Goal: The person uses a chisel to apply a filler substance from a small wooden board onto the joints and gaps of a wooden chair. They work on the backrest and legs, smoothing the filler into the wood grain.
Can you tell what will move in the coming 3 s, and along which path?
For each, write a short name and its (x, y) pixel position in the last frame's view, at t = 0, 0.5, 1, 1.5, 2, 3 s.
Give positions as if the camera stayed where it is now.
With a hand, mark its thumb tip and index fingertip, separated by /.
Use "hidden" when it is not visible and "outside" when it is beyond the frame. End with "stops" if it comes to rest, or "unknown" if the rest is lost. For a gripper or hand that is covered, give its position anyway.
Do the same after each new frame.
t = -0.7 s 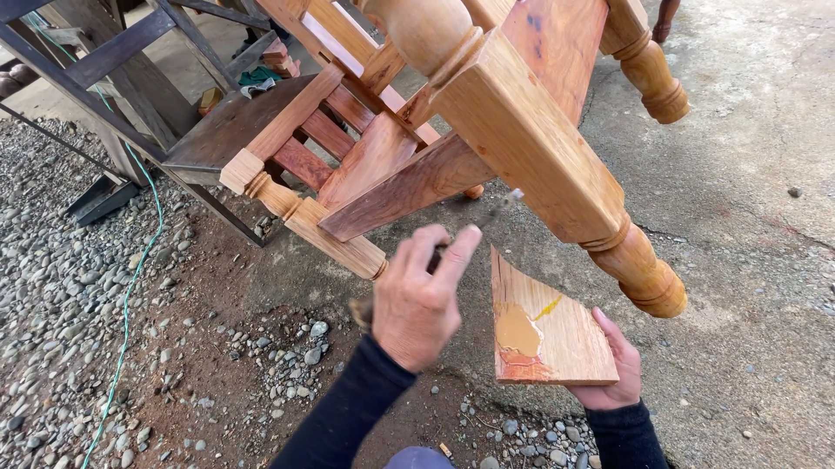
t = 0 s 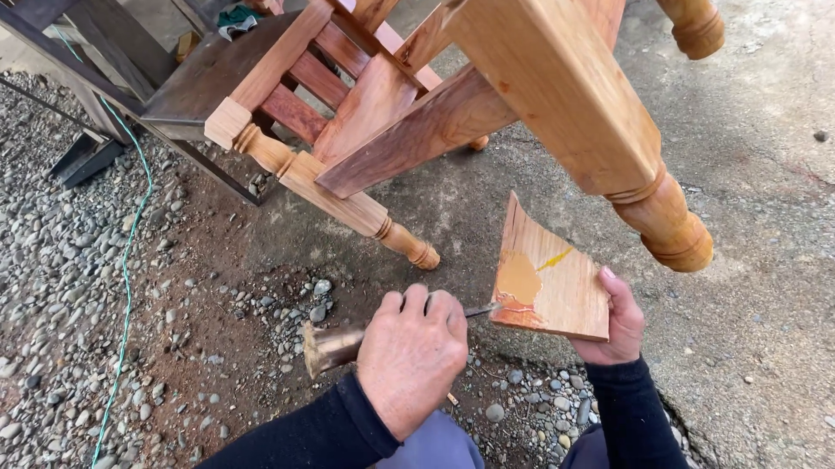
wooden-handled chisel: (385, 334) (399, 320) (423, 297) (435, 295) (424, 281) (414, 173)
left hand: (441, 343)/(439, 320) (456, 332)/(447, 329) (484, 317)/(481, 317) (489, 322)/(488, 317) (483, 300)/(481, 295) (455, 181)/(494, 142)
right hand: (607, 272)/(570, 255) (592, 276)/(565, 255) (587, 281)/(561, 253) (583, 283)/(570, 250) (584, 287)/(571, 251) (581, 277)/(563, 250)

